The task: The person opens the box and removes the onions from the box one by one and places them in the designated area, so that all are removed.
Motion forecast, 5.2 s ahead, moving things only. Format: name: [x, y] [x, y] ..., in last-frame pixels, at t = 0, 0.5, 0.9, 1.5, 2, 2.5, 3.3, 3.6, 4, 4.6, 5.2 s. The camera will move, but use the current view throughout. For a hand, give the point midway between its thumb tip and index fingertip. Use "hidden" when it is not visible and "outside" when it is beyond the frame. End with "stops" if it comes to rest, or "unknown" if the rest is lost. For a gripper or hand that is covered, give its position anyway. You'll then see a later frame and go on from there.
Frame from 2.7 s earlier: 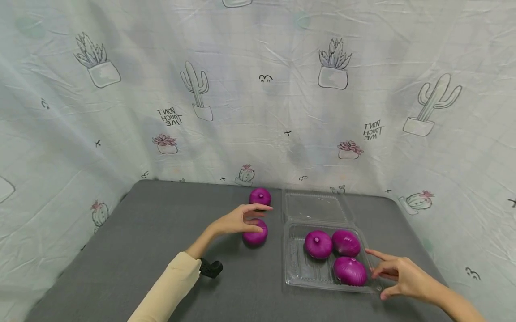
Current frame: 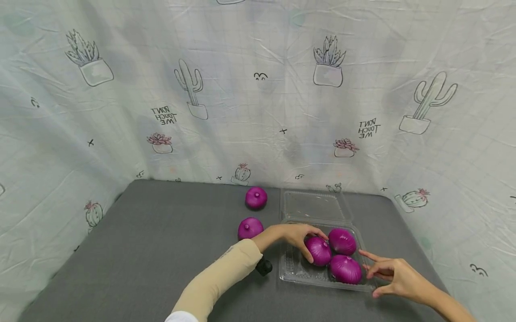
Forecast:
purple onion: [318, 250] [318, 252] [319, 240] [308, 226] [286, 228] [258, 230] [230, 239] [226, 238] [225, 228] [225, 204] [224, 196]
left hand: [320, 253] [323, 261] [326, 252] [317, 232] [296, 233] [269, 234] [239, 245] [233, 245] [231, 234] [230, 207] [228, 198]

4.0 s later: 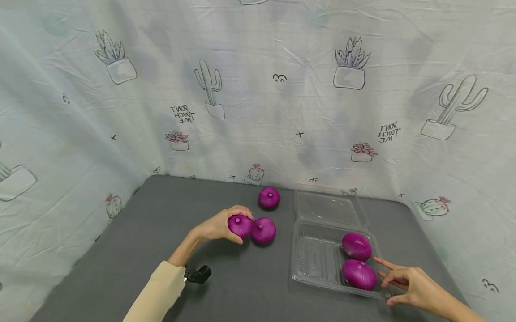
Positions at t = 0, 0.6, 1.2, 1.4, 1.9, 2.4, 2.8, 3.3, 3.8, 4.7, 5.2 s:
purple onion: [239, 226] [240, 203] [238, 195] [239, 195] [239, 193] [240, 192] [238, 192] [239, 192] stops
left hand: [244, 233] [244, 206] [242, 197] [243, 197] [240, 197] [238, 194] stops
right hand: [387, 301] [388, 301] [388, 301] [388, 301] [388, 301] [388, 301] [388, 300] [389, 299] [388, 295] stops

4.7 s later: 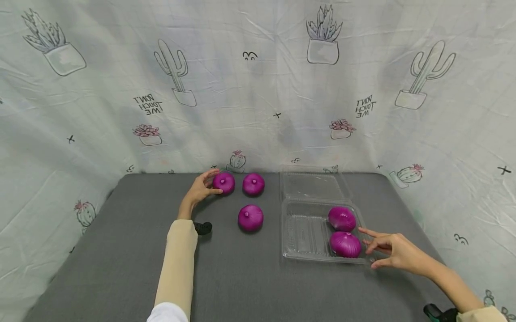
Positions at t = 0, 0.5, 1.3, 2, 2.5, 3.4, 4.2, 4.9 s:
left hand: [218, 182] [217, 184] [217, 184] [219, 182] [215, 181] [251, 200] [320, 227] [357, 244]

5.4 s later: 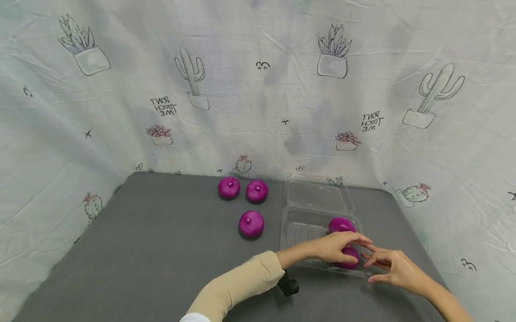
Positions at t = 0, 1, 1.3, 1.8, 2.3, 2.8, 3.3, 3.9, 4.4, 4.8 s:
purple onion: [345, 257] [316, 233] [318, 233] [319, 235] [320, 232] [303, 210] [273, 213] [233, 221] [216, 246] [217, 235]
left hand: [365, 254] [316, 236] [317, 233] [323, 234] [325, 236] [312, 215] [280, 214] [240, 224] [220, 252] [221, 239]

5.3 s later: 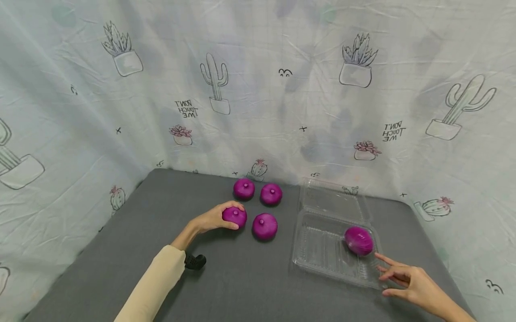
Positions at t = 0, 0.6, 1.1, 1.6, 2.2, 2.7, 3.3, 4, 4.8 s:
purple onion: [359, 241] [359, 241] [359, 241] [359, 241] [359, 241] [359, 241] [359, 241] [360, 241] [320, 247]
left hand: [238, 220] [239, 215] [238, 216] [235, 215] [229, 191] [283, 211] [346, 231] [386, 239] [341, 245]

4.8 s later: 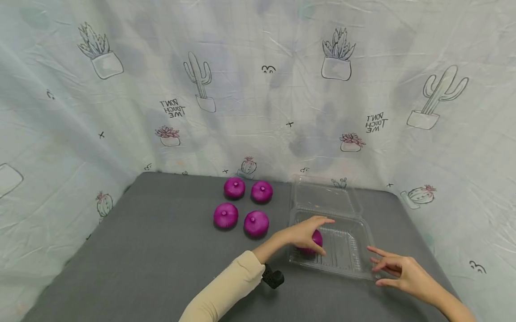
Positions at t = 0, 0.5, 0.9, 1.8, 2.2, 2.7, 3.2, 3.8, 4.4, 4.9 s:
purple onion: [310, 241] [311, 243] [313, 245] [329, 231] [308, 222] [257, 223] [237, 223] [241, 230] [228, 227] [213, 233]
left hand: [330, 237] [315, 231] [319, 254] [338, 238] [318, 227] [265, 225] [240, 220] [242, 232] [234, 224] [218, 237]

